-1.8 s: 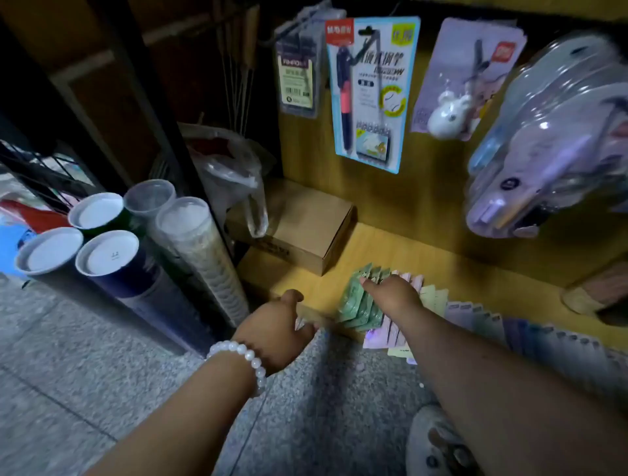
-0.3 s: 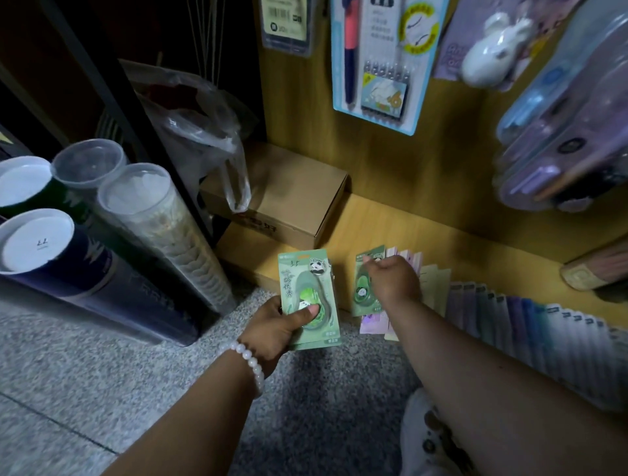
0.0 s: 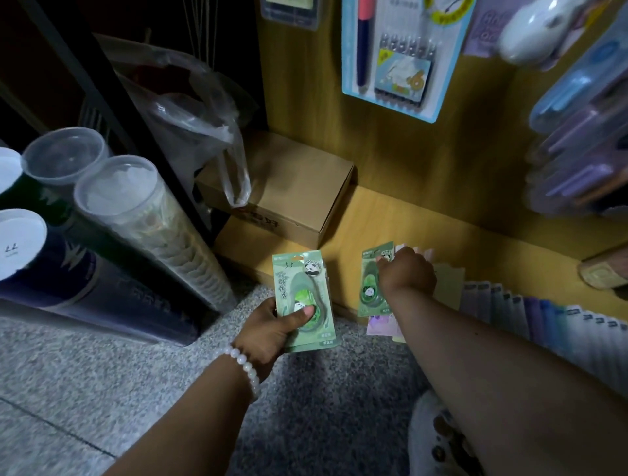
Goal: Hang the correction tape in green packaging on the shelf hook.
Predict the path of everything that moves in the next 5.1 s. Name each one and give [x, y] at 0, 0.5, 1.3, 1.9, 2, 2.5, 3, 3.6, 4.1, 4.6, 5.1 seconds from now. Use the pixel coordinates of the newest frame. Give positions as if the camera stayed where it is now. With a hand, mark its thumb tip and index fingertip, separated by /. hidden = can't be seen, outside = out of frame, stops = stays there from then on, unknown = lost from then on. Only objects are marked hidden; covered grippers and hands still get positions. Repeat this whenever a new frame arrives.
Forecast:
green correction tape pack: [375, 282] [368, 270] [281, 301] hidden hidden hidden hidden hidden hidden hidden hidden
green correction tape pack: [303, 299] [289, 296] [108, 362] hidden hidden hidden hidden hidden hidden hidden hidden
left hand: [315, 311]/[311, 304] [302, 309]/[302, 301] [226, 310]/[257, 279] unknown
right hand: [381, 253]/[397, 255] [381, 243]/[390, 250] [280, 164]/[298, 202] unknown

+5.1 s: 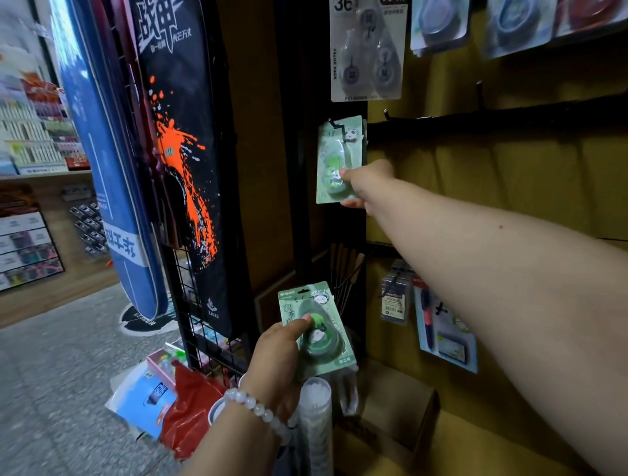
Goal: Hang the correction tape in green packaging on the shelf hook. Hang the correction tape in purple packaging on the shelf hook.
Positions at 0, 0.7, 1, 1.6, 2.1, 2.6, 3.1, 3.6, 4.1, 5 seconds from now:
green correction tape pack: [339, 162] [356, 149] [356, 149] [356, 149] hidden hidden hidden hidden hidden hidden
green correction tape pack: [317, 330] [328, 331] [329, 333] [330, 175] [327, 165] [343, 162] [338, 166] stops
left hand: [315, 319]/[321, 322] [325, 319]/[331, 323] [326, 322]/[334, 327] [305, 345]/[292, 341] [308, 346]/[296, 339] [319, 351]/[306, 339] [365, 421]/[351, 409] outside/[405, 465] outside outside
right hand: [338, 171]/[354, 176] [333, 307]/[341, 327] [329, 332]/[339, 336] [331, 170]/[343, 173] [323, 156]/[337, 156] [357, 179]/[378, 181] [427, 385]/[437, 381] outside outside outside

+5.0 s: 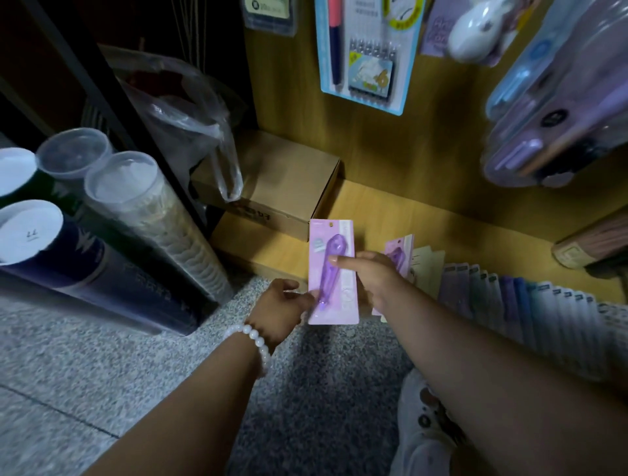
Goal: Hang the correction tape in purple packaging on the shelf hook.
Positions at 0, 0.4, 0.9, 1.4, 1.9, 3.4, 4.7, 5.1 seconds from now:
purple correction tape pack: [397, 260] [394, 272] [389, 272] [360, 250] [341, 304] hidden hidden hidden
purple correction tape pack: [333, 272] [321, 281] [314, 284] [292, 286] [244, 286] hidden hidden hidden
purple correction tape pack: hidden hidden hidden [261, 264] [218, 229] hidden hidden hidden
left hand: [322, 289]/[303, 287] [325, 295]/[327, 288] [323, 302]/[323, 296] [306, 294]/[297, 290] [284, 264]/[281, 258] unknown
right hand: [327, 264]/[337, 264] [381, 243]/[391, 259] [394, 255]/[412, 264] [349, 231]/[362, 238] [315, 212]/[310, 220] unknown

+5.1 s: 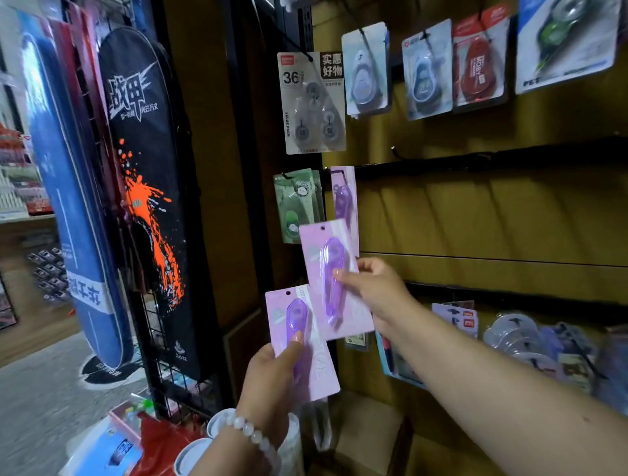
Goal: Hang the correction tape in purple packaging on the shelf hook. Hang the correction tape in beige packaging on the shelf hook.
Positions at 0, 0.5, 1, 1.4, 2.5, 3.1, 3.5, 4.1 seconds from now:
purple correction tape pack: [336, 280] [333, 218] [341, 213] [344, 214] [344, 214] hidden hidden hidden
purple correction tape pack: [301, 343] [303, 345] [304, 351] [313, 352] [324, 213] [337, 213] [343, 213] [347, 214]
left hand: [303, 336]/[312, 349] [304, 338]/[311, 346] [298, 343]/[308, 353] [302, 344]/[318, 354] [292, 363]/[285, 377] [300, 374]/[292, 387] [308, 376]/[302, 388] [335, 430]/[326, 435]
right hand: [330, 275]/[344, 270] [330, 208]/[349, 210] [332, 208]/[358, 211] [318, 315]/[329, 332] [324, 197]/[332, 208] [332, 201]/[348, 212] [345, 211]/[357, 228] [364, 371]/[382, 391]

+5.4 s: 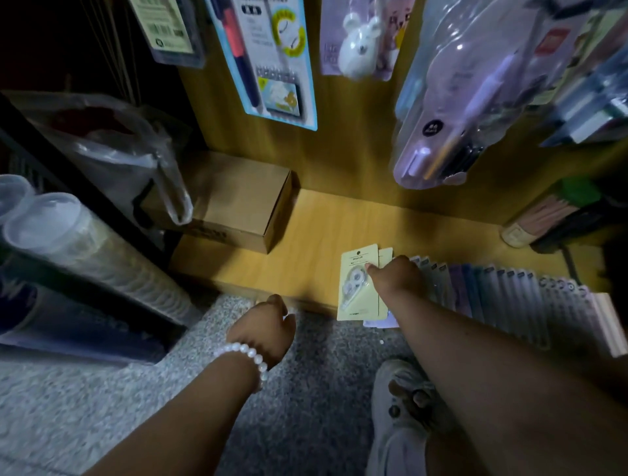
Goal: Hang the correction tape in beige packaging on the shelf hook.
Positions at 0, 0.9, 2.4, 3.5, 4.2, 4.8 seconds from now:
beige correction tape pack: [357, 283] [335, 271] hidden hidden hidden hidden
beige correction tape pack: [384, 283] [360, 268] hidden hidden hidden hidden
left hand: [293, 304]/[282, 307] [279, 306]/[269, 305] outside unknown
right hand: [365, 262]/[389, 269] [334, 257]/[360, 251] unknown

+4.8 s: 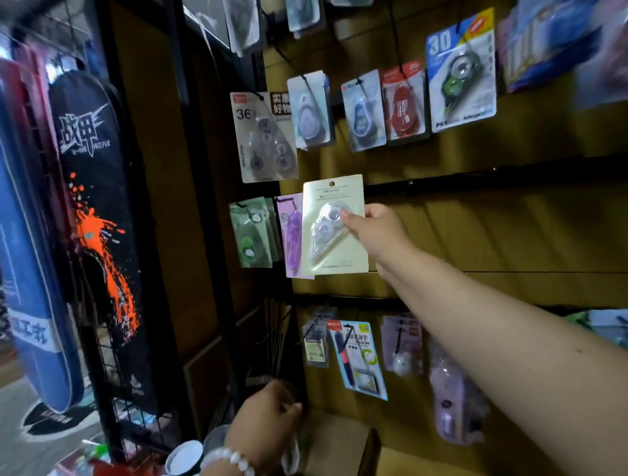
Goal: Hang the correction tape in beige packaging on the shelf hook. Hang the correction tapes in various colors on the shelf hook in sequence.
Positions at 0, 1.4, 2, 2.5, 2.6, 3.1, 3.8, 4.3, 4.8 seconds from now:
beige correction tape pack: [334, 226] [351, 222] [351, 222] [351, 222] hidden hidden hidden hidden hidden
left hand: [303, 397]/[295, 399] [320, 440]/[313, 436] outside outside outside outside outside outside outside
right hand: [339, 210]/[342, 217] [360, 270]/[365, 291] [431, 457]/outside outside outside outside outside outside outside

